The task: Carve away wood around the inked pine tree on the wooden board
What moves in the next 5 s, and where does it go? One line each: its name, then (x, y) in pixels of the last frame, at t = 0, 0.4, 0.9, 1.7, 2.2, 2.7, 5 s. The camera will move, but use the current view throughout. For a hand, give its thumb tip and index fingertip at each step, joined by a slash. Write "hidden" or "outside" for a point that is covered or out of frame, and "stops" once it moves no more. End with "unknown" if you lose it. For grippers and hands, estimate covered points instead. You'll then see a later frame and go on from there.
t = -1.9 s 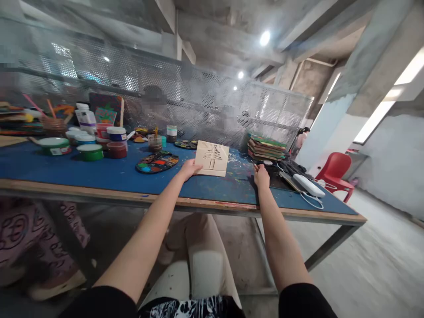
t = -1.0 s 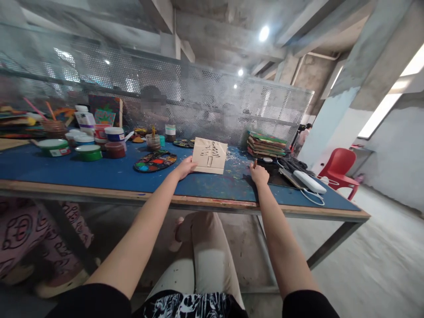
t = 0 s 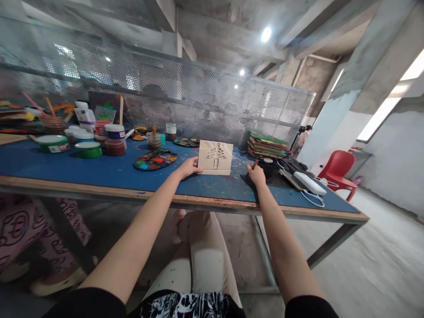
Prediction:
wooden board with inked pine tree: (215, 158) (216, 157) (215, 157) (211, 154) (209, 152) hidden (210, 151)
wooden-handled carving gouge: (253, 165) (250, 167) (237, 165) (211, 161) (213, 163) stops

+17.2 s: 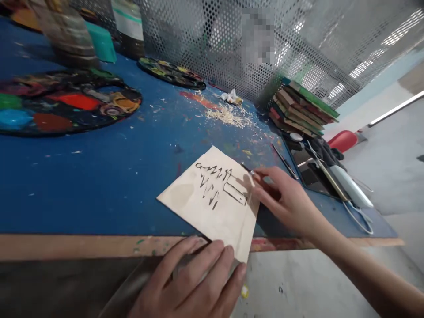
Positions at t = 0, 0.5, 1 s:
wooden-handled carving gouge: (255, 178) (242, 196) (252, 213)
right hand: (255, 187)/(254, 176) (265, 214)/(244, 196) (277, 228)/(254, 214)

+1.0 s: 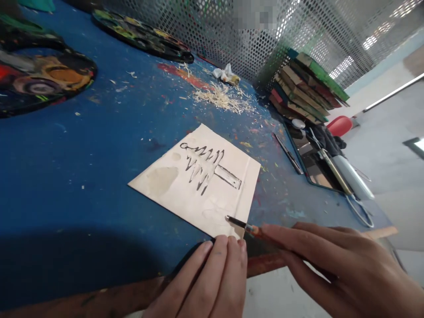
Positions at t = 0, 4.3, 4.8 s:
right hand: (289, 252)/(259, 233) (298, 266)/(264, 248) (302, 268)/(267, 253)

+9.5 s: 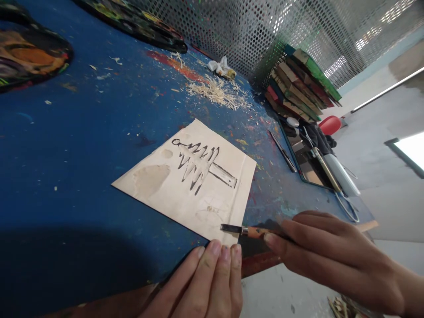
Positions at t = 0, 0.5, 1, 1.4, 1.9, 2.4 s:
wooden-handled carving gouge: (253, 232) (249, 232) (245, 232) (240, 232) (232, 237) (226, 240)
left hand: (223, 285)/(239, 261) (226, 277)/(241, 259) (224, 276)/(239, 259) (224, 275)/(237, 264) (235, 289)/(239, 259) (233, 288)/(239, 259)

